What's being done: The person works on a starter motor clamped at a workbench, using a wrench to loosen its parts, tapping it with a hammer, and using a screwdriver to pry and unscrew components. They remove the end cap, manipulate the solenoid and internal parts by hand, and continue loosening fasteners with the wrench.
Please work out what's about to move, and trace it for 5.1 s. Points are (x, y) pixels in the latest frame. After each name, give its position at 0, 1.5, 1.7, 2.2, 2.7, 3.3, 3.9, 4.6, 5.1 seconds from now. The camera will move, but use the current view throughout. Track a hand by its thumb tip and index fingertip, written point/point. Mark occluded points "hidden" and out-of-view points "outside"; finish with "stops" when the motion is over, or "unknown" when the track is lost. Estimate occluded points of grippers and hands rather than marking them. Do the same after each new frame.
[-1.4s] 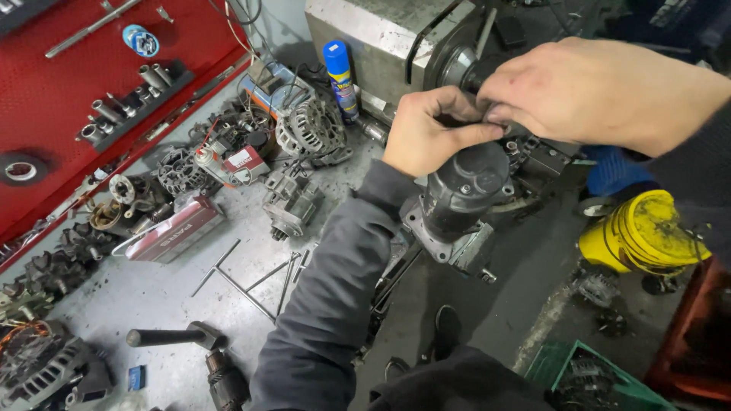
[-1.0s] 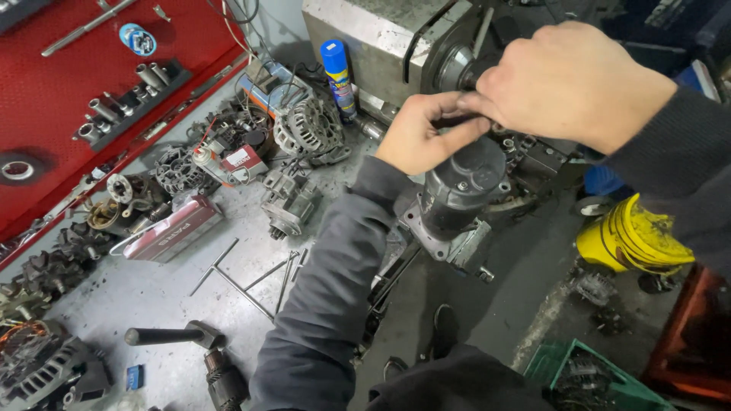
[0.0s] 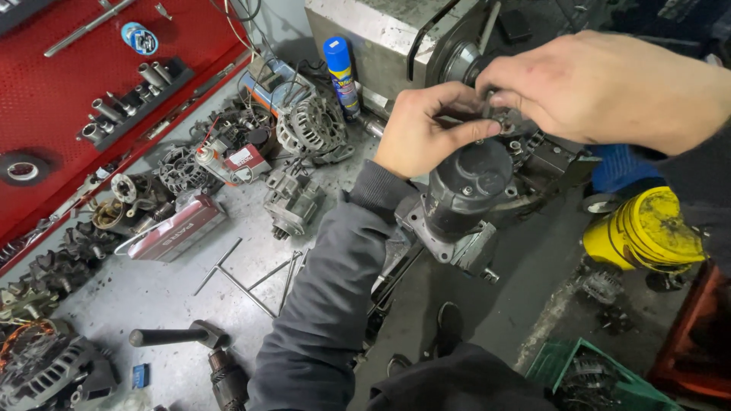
short steel screwdriver bit: (487, 103) hidden hidden hidden (472, 95) hidden hidden hidden (457, 131)
left hand: (493, 129)/(480, 109) (485, 116)/(469, 113) (476, 127)/(480, 113) (484, 115)/(462, 107) (479, 122)/(473, 108) (475, 122)/(472, 107) (476, 154)/(450, 138) (466, 166)/(465, 148) (464, 158)/(460, 146)
right hand: (505, 113)/(496, 95) (487, 102)/(510, 87) (469, 98)/(513, 90) (478, 102)/(494, 92) (489, 104)/(492, 82) (471, 100)/(509, 87) (491, 136)/(498, 122) (481, 147)/(485, 127) (482, 148)/(488, 126)

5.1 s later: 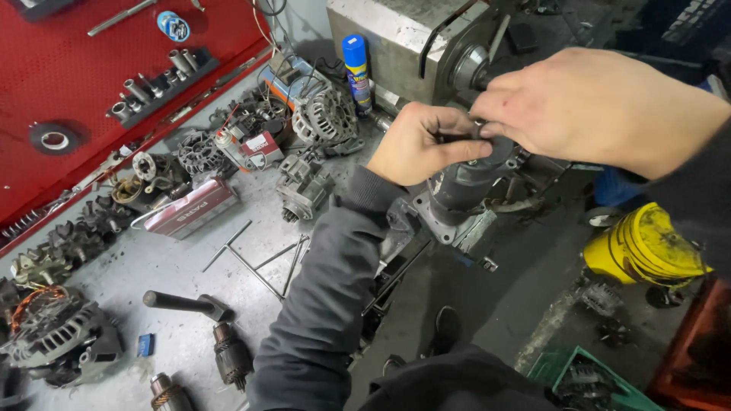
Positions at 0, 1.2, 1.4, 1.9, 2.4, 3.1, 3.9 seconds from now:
left hand: (483, 151)/(479, 141) (493, 152)/(478, 137) (485, 155)/(484, 142) (492, 158)/(492, 143) (487, 155)/(484, 144) (500, 156)/(485, 89) (498, 151)/(477, 105)
right hand: (500, 142)/(507, 121) (493, 150)/(489, 118) (493, 144)/(497, 124) (503, 151)/(503, 131) (506, 142)/(497, 121) (502, 147)/(511, 133) (496, 135)/(493, 121)

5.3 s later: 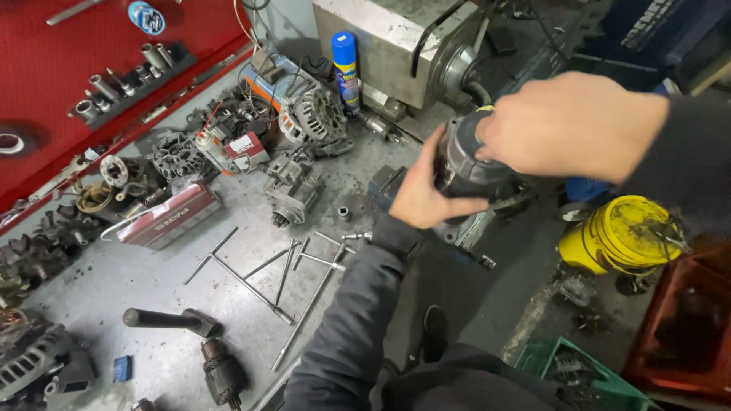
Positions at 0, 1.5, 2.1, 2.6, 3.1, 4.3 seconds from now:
short steel screwdriver bit: hidden hidden (510, 105) hidden hidden (310, 345)
small T-handle socket wrench: (321, 261) (321, 261) (321, 261) (321, 261) (321, 261) (341, 260)
left hand: (483, 205)/(447, 123) (461, 127)/(457, 114) (500, 128)/(501, 117) (501, 127)/(506, 117) (522, 123)/(509, 108) (323, 352)/(325, 348)
right hand: (510, 153)/(507, 145) (519, 118)/(516, 99) (527, 113)/(510, 95) (521, 114)/(533, 94) (539, 114)/(523, 94) (363, 274)/(366, 257)

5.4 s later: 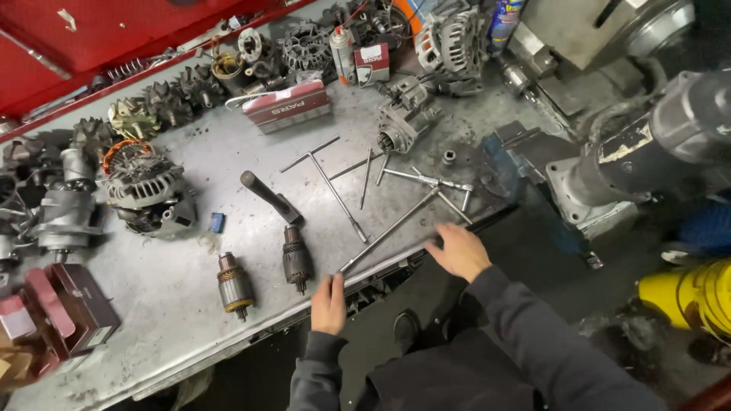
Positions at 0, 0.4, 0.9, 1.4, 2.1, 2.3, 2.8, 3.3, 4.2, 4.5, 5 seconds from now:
short steel screwdriver bit: (338, 239) (331, 232) (332, 216) (332, 201) (442, 230) (454, 232) (453, 242) (475, 199) (585, 121) (577, 128) (551, 127)
long through bolt: (367, 179) (367, 179) (367, 179) (363, 168) outside outside outside outside outside outside (727, 127)
long through bolt: (352, 168) (352, 168) (343, 164) (388, 181) (497, 222) (502, 224) (497, 234) (521, 171) (657, 83) (638, 89) (645, 81)
left hand: (337, 279)/(336, 278) (339, 226)/(331, 237) (346, 187)/(334, 180) (355, 207)/(348, 209) (466, 255)/(454, 246) (477, 251)/(463, 244) (474, 256)/(462, 253) (510, 218)/(487, 206) (661, 164)/(604, 116) (652, 167)/(598, 113) (607, 150)/(567, 126)
right hand: (429, 244)/(441, 229) (431, 218)/(441, 210) (360, 201)/(366, 197) (353, 186)/(354, 196) outside outside outside outside outside outside outside

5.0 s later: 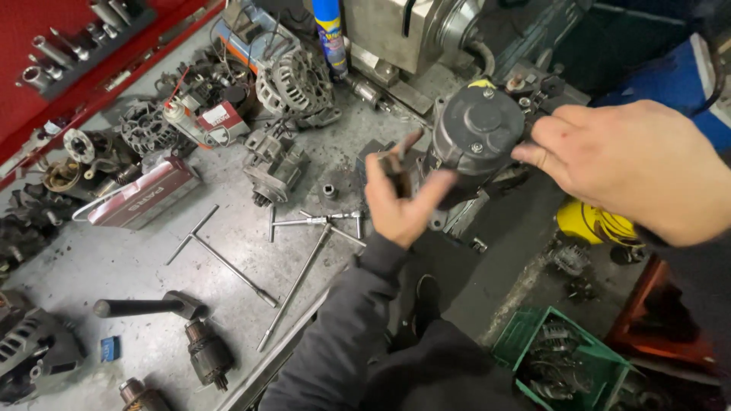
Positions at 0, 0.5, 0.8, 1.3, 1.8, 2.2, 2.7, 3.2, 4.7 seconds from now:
short steel screwdriver bit: (388, 167) (429, 42) (442, 36) (389, 115) (414, 167) (415, 162) (414, 142) (417, 81) (425, 84)
long through bolt: (527, 139) (524, 160) stops
long through bolt: (435, 120) (468, 10) outside (459, 84) (443, 140) (440, 142) (428, 136) (426, 128) (438, 128)
left hand: (444, 177)/(404, 161) (468, 47)/(450, 21) (472, 46)/(465, 35) (420, 118)/(397, 122) (433, 165)/(418, 166) (432, 166)/(416, 165) (434, 147)/(413, 153) (437, 87)/(406, 90) (451, 106)/(406, 91)
right hand: (547, 165)/(538, 136) (484, 30)/(486, 21) (482, 9)/outside (495, 53)/(482, 37) (468, 115)/(464, 98) (469, 118)/(469, 92) (446, 111)/(454, 98) (466, 162)/(520, 93) (431, 136)/(485, 82)

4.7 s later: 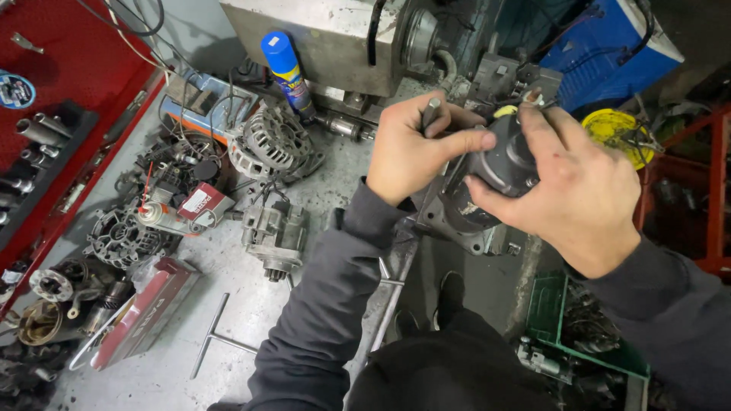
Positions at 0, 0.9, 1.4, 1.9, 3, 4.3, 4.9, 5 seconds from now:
short steel screwdriver bit: (429, 115) (428, 114) (400, 167) (370, 199) (390, 201) hidden hidden hidden
long through bolt: (463, 160) (460, 170) (461, 181) (463, 184) (473, 179) (473, 179) (462, 178) (461, 179)
small T-handle socket wrench: (314, 307) (314, 307) (314, 307) (314, 307) (325, 306) (542, 95) (503, 106) (500, 97)
left hand: (485, 139)/(426, 136) (477, 143)/(421, 138) (444, 180)/(399, 184) (407, 197)/(371, 218) (367, 281)/(326, 253) (484, 105)/(485, 82) (491, 136)/(469, 113) (493, 137)/(472, 105)
right hand: (474, 179)/(526, 106) (517, 146)/(523, 111) (480, 152)/(501, 135) (508, 143)/(500, 135) (379, 256)/(388, 246) (538, 99)/(510, 52) (491, 120)/(518, 76) (487, 122)/(543, 98)

